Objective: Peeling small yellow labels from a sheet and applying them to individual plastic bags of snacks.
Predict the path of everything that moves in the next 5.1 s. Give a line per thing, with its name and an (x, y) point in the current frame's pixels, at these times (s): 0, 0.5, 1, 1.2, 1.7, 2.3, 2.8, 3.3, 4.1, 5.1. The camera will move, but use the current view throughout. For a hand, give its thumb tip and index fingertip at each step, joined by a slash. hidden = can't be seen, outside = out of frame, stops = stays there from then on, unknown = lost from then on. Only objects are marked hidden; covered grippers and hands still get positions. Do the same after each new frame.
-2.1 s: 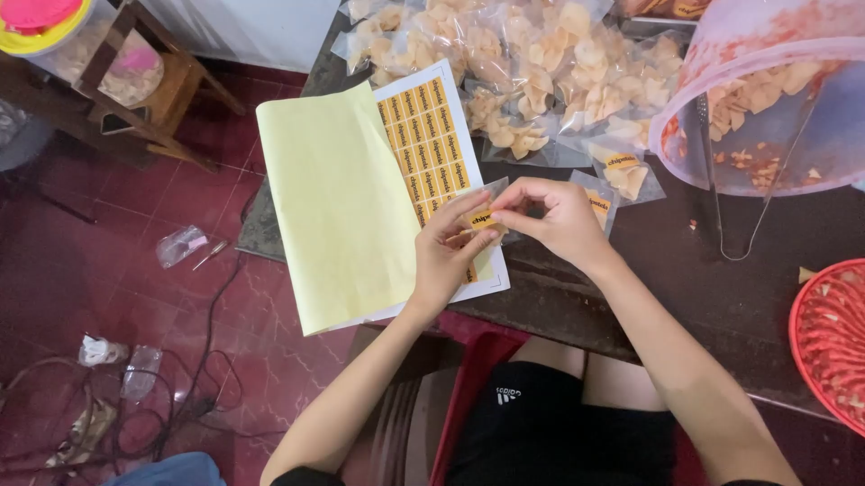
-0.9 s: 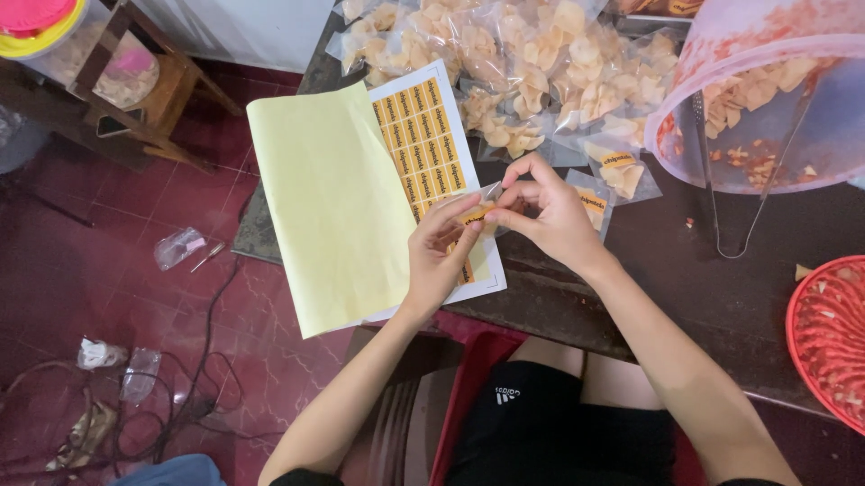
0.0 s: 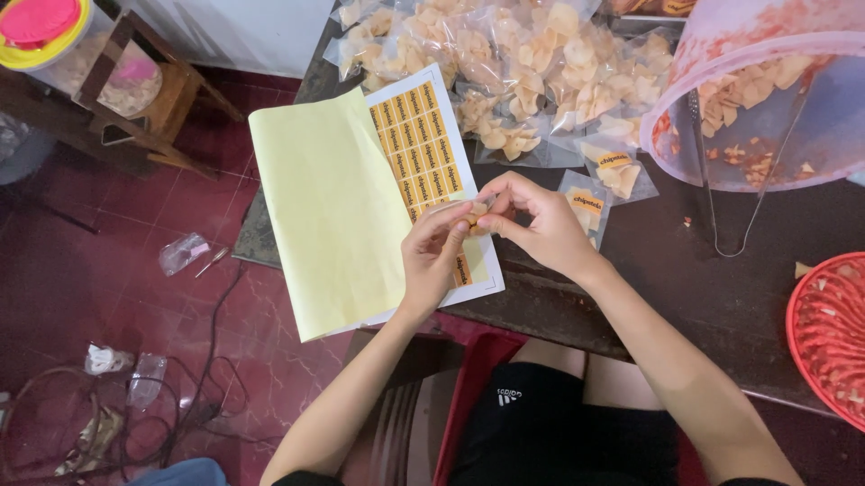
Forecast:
small clear bag of chips with yellow label: (474, 223) (479, 227) (469, 230) (466, 233) (458, 238) (462, 239) (468, 237) (478, 233) (477, 233) (475, 224)
left hand: (466, 222)/(469, 201) (460, 217)/(469, 191) (468, 221)/(467, 195) (472, 223)/(464, 199) (476, 227)/(463, 209) (485, 234)/(471, 213) (470, 220)/(464, 217) (475, 221)/(473, 222) (481, 227)/(473, 204) (495, 225)/(492, 220)
right hand: (477, 221)/(477, 196) (488, 217)/(483, 195) (488, 229)/(476, 201) (487, 233)/(469, 204) (472, 238)/(462, 214) (470, 231)/(471, 216) (478, 224)/(467, 213) (477, 217)/(467, 214) (481, 211)/(477, 205) (476, 225)/(475, 199)

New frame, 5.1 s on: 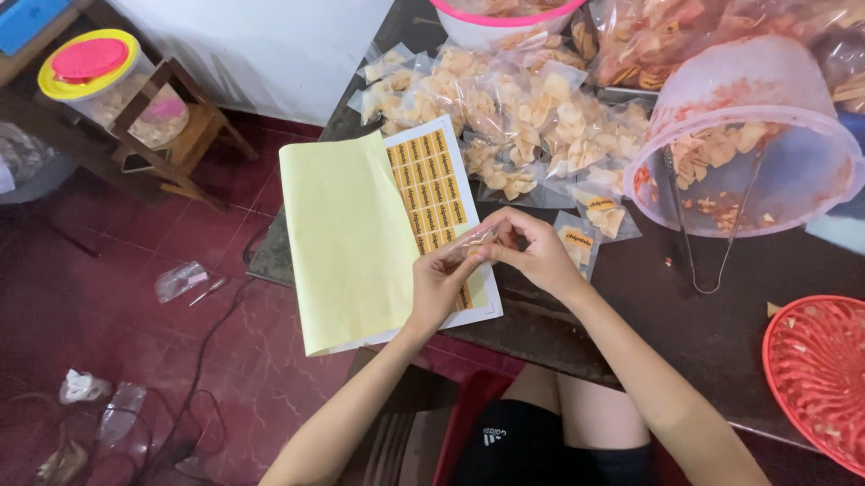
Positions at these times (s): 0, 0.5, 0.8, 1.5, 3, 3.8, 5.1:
small clear bag of chips with yellow label: (477, 248) (485, 248) (483, 249) (481, 249) (522, 219) (511, 221) (514, 226)
left hand: (495, 249)/(492, 245) (479, 246)/(480, 231) (468, 238)/(471, 223) (483, 248)/(473, 238) (520, 217)/(485, 191) (520, 215)/(510, 192) (514, 213)/(505, 203)
right hand: (477, 249)/(477, 227) (486, 239)/(479, 220) (480, 244)/(473, 214) (483, 238)/(471, 218) (522, 205)/(516, 196) (515, 214)/(503, 199) (513, 213)/(504, 201)

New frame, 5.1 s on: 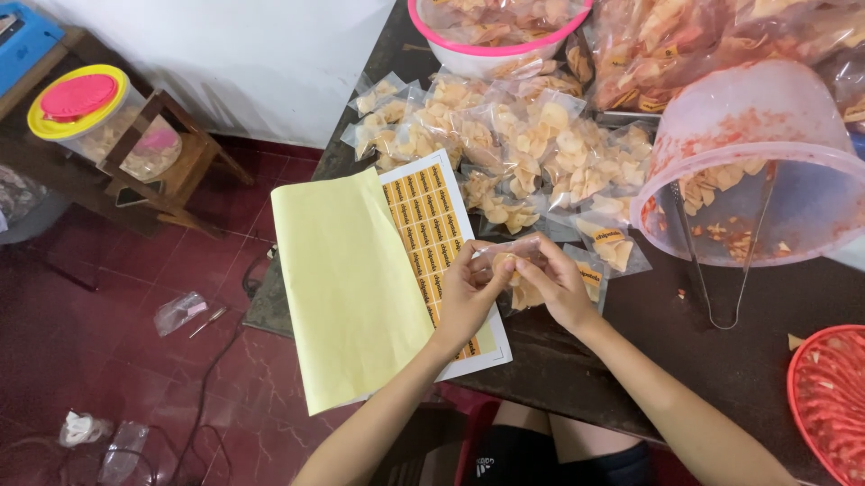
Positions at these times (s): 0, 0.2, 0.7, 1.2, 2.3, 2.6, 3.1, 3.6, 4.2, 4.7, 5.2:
left hand: (517, 262)/(507, 250) (522, 269)/(507, 251) (531, 278)/(511, 253) (507, 262)/(510, 247) (499, 261)/(482, 223) (518, 272)/(478, 220) (523, 277)/(488, 225) (522, 275)/(492, 227) (515, 271)/(491, 235) (524, 274)/(504, 233) (528, 279)/(508, 234)
right hand: (516, 259)/(505, 247) (519, 255)/(507, 246) (524, 249)/(509, 249) (519, 249)/(504, 246) (511, 259)/(503, 245) (518, 255)/(505, 247) (527, 251)/(508, 253) (523, 258)/(503, 254) (504, 279)/(498, 254) (531, 250)/(509, 248) (521, 262)/(508, 253)

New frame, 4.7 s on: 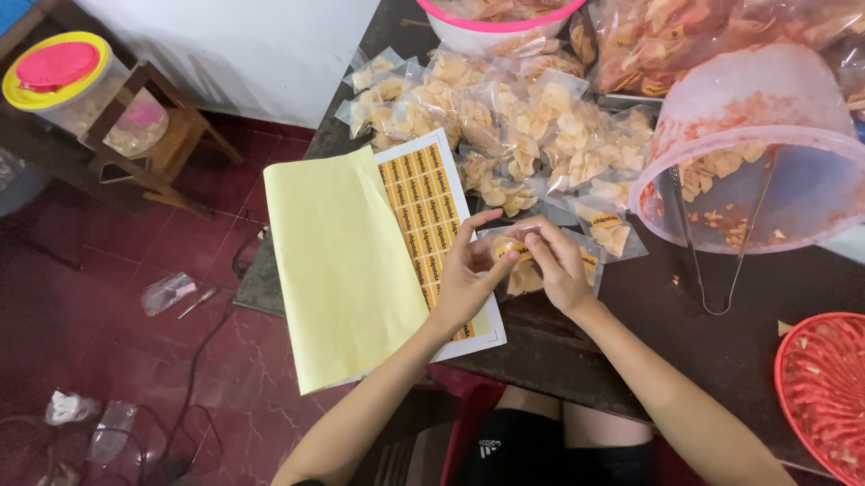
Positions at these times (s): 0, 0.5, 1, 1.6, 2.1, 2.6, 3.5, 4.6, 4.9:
left hand: (523, 255)/(503, 213) (527, 260)/(507, 214) (517, 251)/(497, 217) (511, 245)/(493, 213) (511, 245)/(490, 208) (509, 244)/(493, 207) (503, 242)/(490, 210) stops
right hand: (530, 231)/(508, 229) (520, 243)/(506, 234) (516, 251)/(504, 232) (510, 251)/(497, 233) (514, 240)/(500, 229) (515, 238)/(500, 228) (509, 248)/(500, 230) stops

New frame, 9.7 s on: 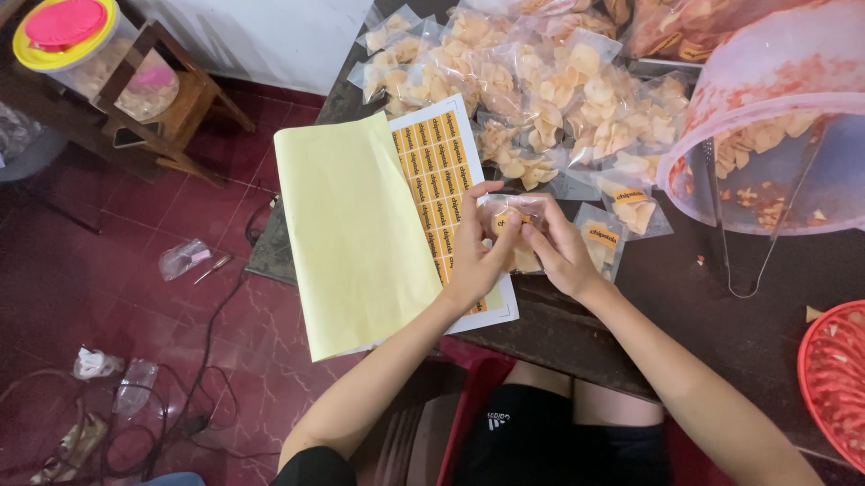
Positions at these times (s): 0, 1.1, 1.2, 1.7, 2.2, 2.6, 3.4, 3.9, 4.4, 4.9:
small clear bag of chips with yellow label: (516, 232) (517, 233) (517, 232) (516, 233) (516, 234) (518, 235) (524, 228) (530, 224) (526, 224) (574, 182)
left hand: (514, 216)/(501, 186) (513, 215)/(500, 189) (514, 214)/(501, 188) (512, 215)/(499, 188) (511, 217)/(500, 191) (502, 210)/(501, 189) (524, 216)/(522, 193) (525, 211)/(518, 215) (507, 205)/(512, 214) (524, 223)/(521, 190)
right hand: (520, 224)/(510, 205) (520, 224)/(508, 203) (519, 223)/(509, 203) (520, 225)/(511, 206) (518, 228)/(513, 205) (519, 228)/(514, 205) (531, 219)/(526, 198) (539, 208)/(529, 192) (545, 204)/(527, 193) (592, 178)/(603, 138)

